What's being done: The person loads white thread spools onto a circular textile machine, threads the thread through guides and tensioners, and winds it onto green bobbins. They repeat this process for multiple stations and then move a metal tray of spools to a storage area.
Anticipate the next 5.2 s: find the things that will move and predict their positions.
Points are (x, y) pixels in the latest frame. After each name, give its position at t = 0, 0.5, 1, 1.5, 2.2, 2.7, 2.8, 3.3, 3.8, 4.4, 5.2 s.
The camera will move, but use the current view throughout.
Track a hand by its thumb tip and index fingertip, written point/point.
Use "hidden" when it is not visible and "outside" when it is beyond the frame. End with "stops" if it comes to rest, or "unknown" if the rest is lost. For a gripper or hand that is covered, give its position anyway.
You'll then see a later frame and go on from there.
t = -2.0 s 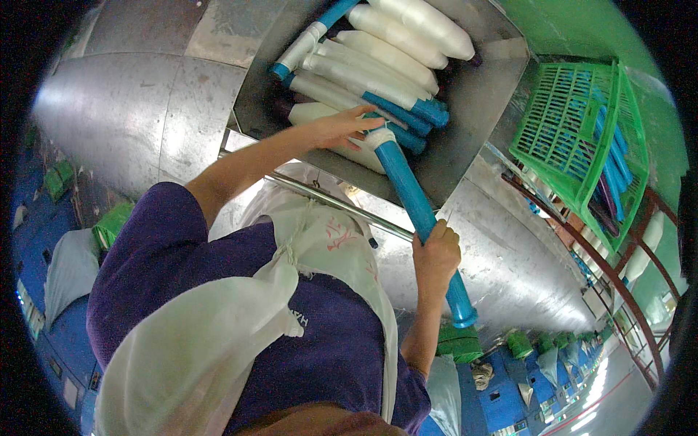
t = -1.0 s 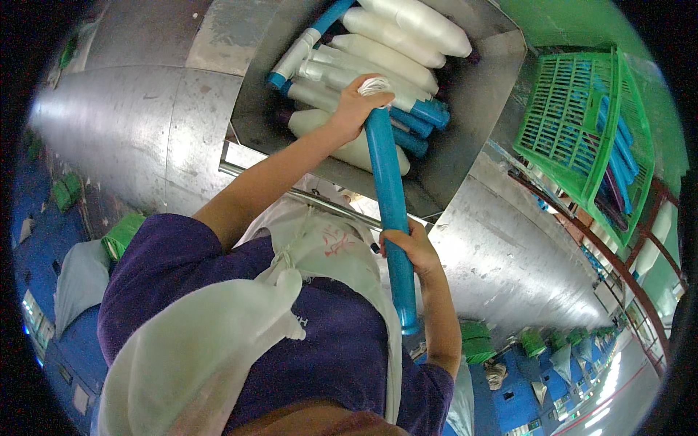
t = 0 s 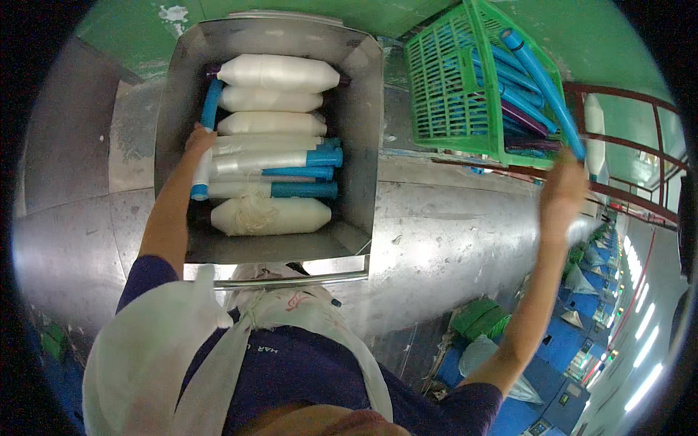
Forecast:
blue bobbin tube half wound with white thread: (205, 136) (280, 207) (288, 293) (282, 287) (279, 290) (294, 229) (353, 307) (367, 262) (312, 261) (297, 260) (345, 253)
left hand: (217, 133)/(199, 125) (256, 183)/(285, 183) (289, 256)/(290, 247) (262, 228)/(286, 222) (287, 254)/(290, 249) (291, 238)/(260, 190) (319, 256)/(313, 210) (281, 219)/(272, 187) (285, 166)/(255, 151) (264, 165)/(254, 145) (254, 174)/(253, 169)
right hand: (555, 168)/(564, 148) (310, 222)/(307, 211) (325, 306)/(318, 299) (325, 301)/(318, 294) (320, 301)/(314, 293) (339, 274)/(328, 260) (363, 255)/(354, 241) (388, 255)/(399, 246) (329, 278)/(337, 269) (320, 288)/(326, 270) (368, 282)/(379, 261)

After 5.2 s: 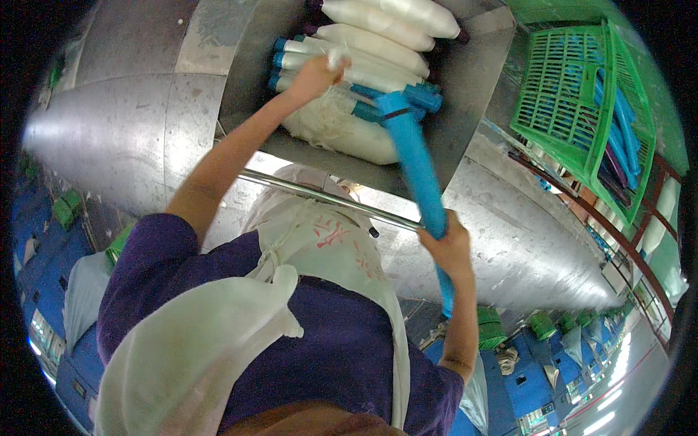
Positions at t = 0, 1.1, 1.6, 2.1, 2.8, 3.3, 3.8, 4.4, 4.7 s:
blue bobbin tube wound with white thread: (360, 76) (376, 25) (409, 153) (346, 161) (473, 182) (407, 174) (398, 188) (393, 185) (539, 170)
right hand: (422, 228)/(441, 213) (479, 169)/(487, 157) (469, 99)/(468, 84) (369, 253)/(365, 242) (475, 197)/(479, 175) (409, 216)/(427, 207) (395, 219)/(390, 211) (404, 235)/(396, 227) (539, 237)/(561, 223)

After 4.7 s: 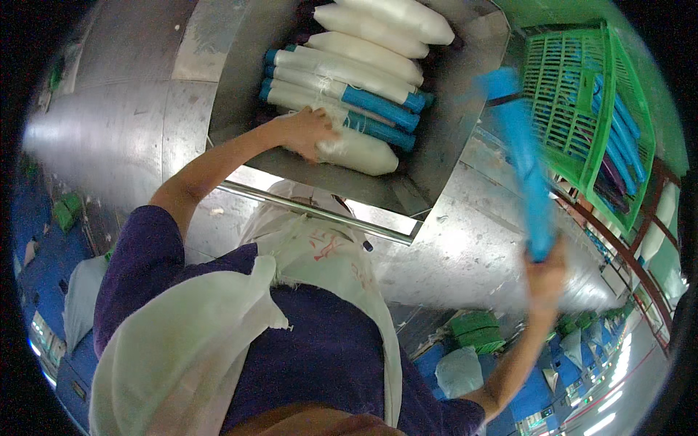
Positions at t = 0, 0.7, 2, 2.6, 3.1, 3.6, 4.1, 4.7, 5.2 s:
blue bobbin tube wound with white thread: (349, 74) (370, 55) (364, 177) (446, 134) (453, 221) (389, 189) (380, 203) (378, 207) (500, 229)
left hand: (331, 134)/(333, 123) (421, 76)/(429, 52) (374, 200)/(367, 181) (385, 178)/(396, 122) (337, 152)/(349, 129) (387, 89)/(365, 67) (380, 88)/(354, 61) (372, 75)/(365, 49) (311, 96)/(304, 92)
right hand: (530, 248)/(553, 234) (475, 242)/(484, 233) (371, 254)/(368, 242) (433, 214)/(429, 192) (466, 229)/(475, 225) (377, 228)/(385, 220) (381, 234)/(375, 230) (382, 240)/(371, 232) (499, 259)/(519, 248)

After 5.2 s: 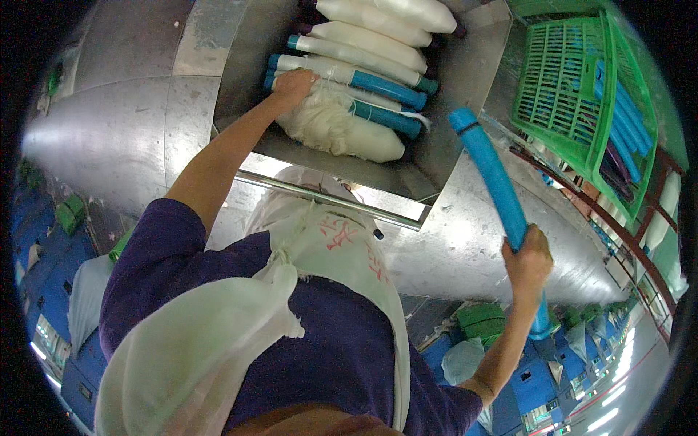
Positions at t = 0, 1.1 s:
left hand: (316, 84)/(309, 80) (355, 119)/(359, 98)
right hand: (508, 240)/(528, 228) (485, 215)/(497, 191)

